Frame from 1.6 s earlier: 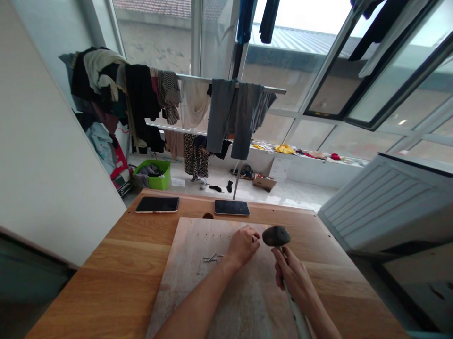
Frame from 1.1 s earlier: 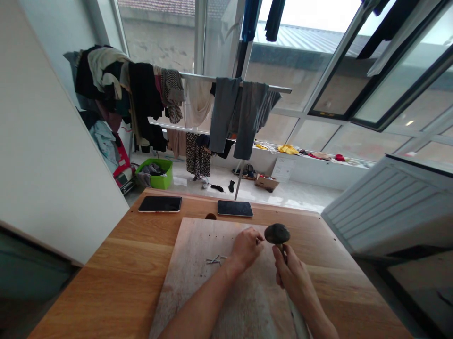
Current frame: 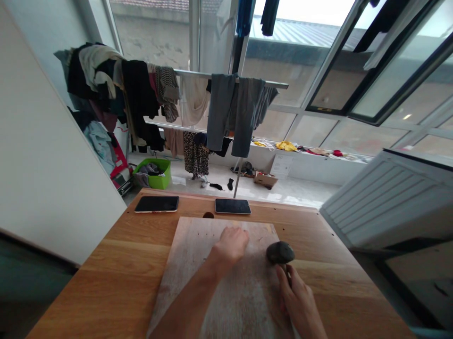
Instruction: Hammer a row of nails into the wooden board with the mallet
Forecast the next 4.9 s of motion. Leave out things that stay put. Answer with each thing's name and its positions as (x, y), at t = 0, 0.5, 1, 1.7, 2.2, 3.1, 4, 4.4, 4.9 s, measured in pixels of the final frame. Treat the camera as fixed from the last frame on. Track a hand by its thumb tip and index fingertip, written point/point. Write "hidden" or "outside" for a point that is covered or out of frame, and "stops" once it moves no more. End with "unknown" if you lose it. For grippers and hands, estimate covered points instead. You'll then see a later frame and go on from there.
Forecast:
rubber mallet: (287, 275) (287, 275) (288, 274) (290, 292) (274, 294) (276, 291) (269, 289) (267, 292) (266, 293)
steel nail: hidden (254, 233) (253, 236) (253, 237) (251, 240) (252, 244) (252, 244) hidden hidden
left hand: (240, 245)/(245, 247) (251, 236)/(256, 236) (248, 240)/(255, 240) (252, 238)/(254, 231) (251, 239)/(255, 228) (230, 256)/(230, 253) (242, 240)/(244, 240) (242, 238)/(244, 238) (238, 238)/(244, 239)
right hand: (278, 267)/(274, 274) (278, 267)/(274, 273) (278, 268)/(275, 272) (278, 254)/(272, 250) (264, 251)/(258, 249) (268, 253)/(262, 252) (261, 247)/(257, 249) (257, 250)/(253, 253) (252, 251)/(248, 250)

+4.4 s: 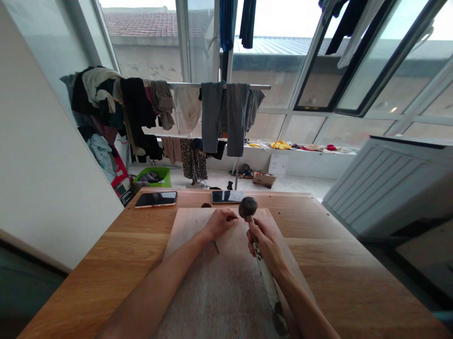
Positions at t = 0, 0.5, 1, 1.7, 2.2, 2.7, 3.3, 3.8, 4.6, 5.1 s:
rubber mallet: (260, 258) (260, 261) (259, 259) (262, 253) (254, 251) (253, 255) (247, 259) stops
left hand: (238, 221)/(240, 221) (234, 221)/(240, 223) (222, 236)/(219, 231) (223, 221)/(230, 220) (228, 217)/(230, 215) (228, 219)/(231, 218) (225, 221)/(231, 211) (228, 226)/(228, 215) (220, 220)/(221, 217) (219, 218)/(221, 216)
right hand: (248, 221)/(247, 228) (245, 224)/(242, 227) (245, 223)/(243, 228) (248, 214)/(246, 219) (245, 215)/(243, 217) (242, 217)/(240, 223) (233, 222)/(233, 227) (234, 221)/(232, 224) stops

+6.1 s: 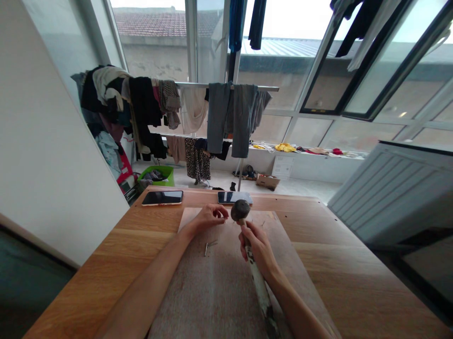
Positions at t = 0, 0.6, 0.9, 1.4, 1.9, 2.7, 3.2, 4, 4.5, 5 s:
rubber mallet: (253, 262) (246, 260) (248, 262) (249, 261) (248, 259) (242, 254) (239, 259) (235, 261) (237, 260) (238, 259)
left hand: (224, 220)/(228, 219) (223, 221)/(229, 215) (224, 222)/(229, 214) (220, 231)/(220, 225) (214, 229)/(216, 227) (214, 224)/(217, 225) (216, 222)/(218, 222) (215, 222)/(218, 223) (211, 238)/(213, 226) (209, 243)/(209, 240)
right hand: (240, 224)/(236, 226) (236, 223)/(232, 227) (235, 223)/(232, 226) (238, 223)/(235, 228) (241, 221)/(240, 229) (234, 219)/(231, 220) (230, 220)/(228, 226) (224, 224)/(222, 228) (227, 223)/(225, 228) (229, 221)/(228, 228)

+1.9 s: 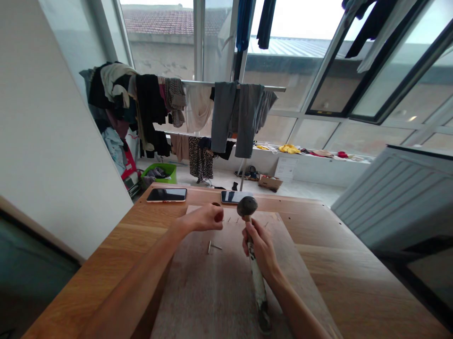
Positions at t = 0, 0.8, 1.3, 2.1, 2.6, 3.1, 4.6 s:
rubber mallet: (253, 259) (247, 254) (244, 258) (240, 261) (242, 259) (243, 258) (233, 259)
steel nail: (217, 248) (217, 248) (217, 248) (217, 248) (217, 248) (218, 240) (215, 219)
left hand: (219, 228)/(220, 226) (218, 223)/(221, 224) (221, 221)/(223, 221) (219, 221)/(222, 222) (215, 236)/(218, 225) (213, 242)/(213, 238) (215, 220)/(216, 220)
right hand: (247, 221)/(245, 229) (240, 218)/(236, 219) (236, 220)/(233, 226) (229, 223)/(227, 227) (232, 222)/(230, 227) (235, 221)/(233, 228) (223, 226)/(222, 234)

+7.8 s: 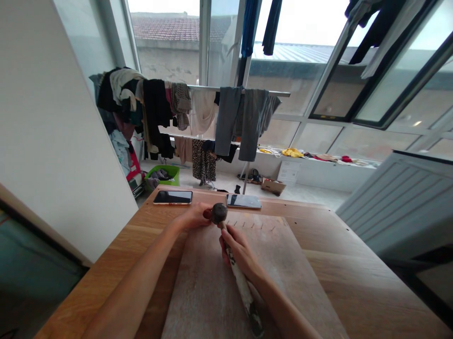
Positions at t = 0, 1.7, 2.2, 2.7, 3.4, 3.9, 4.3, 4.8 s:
rubber mallet: (233, 261) (283, 290) stops
wooden board: (241, 271) (357, 293) (306, 284) (244, 282) stops
left hand: (210, 223)/(216, 221) (322, 336)/(304, 293) (278, 316)/(267, 288) (182, 311)/(188, 279) outside (211, 212)/(208, 214) (214, 208)/(213, 210) (226, 225)/(227, 221)

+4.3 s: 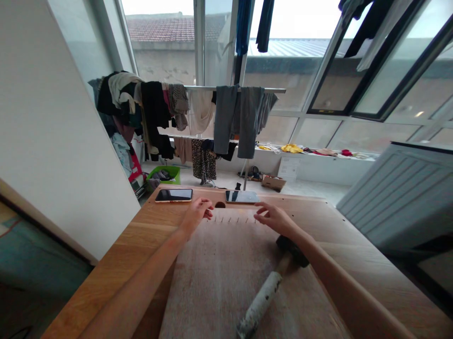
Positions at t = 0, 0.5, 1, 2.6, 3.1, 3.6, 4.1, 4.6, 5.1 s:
rubber mallet: (277, 275) (277, 275) (277, 275) (277, 275) (277, 275) (277, 275) (317, 291) (309, 274) (305, 263)
wooden board: (240, 269) (240, 269) (240, 269) (174, 269) (202, 269) (246, 276) (245, 271) stops
left hand: (211, 203)/(211, 205) (224, 218)/(225, 215) (233, 219)/(233, 221) (106, 271)/(108, 264) (146, 286)/(151, 266) (202, 258)/(202, 255) (242, 235)/(248, 231) (264, 223)/(265, 221) (272, 216)/(274, 214)
right hand: (256, 214)/(254, 208) (249, 220)/(245, 222) (239, 218)/(237, 221) (237, 319)/(235, 289) (279, 316)/(271, 294) unknown

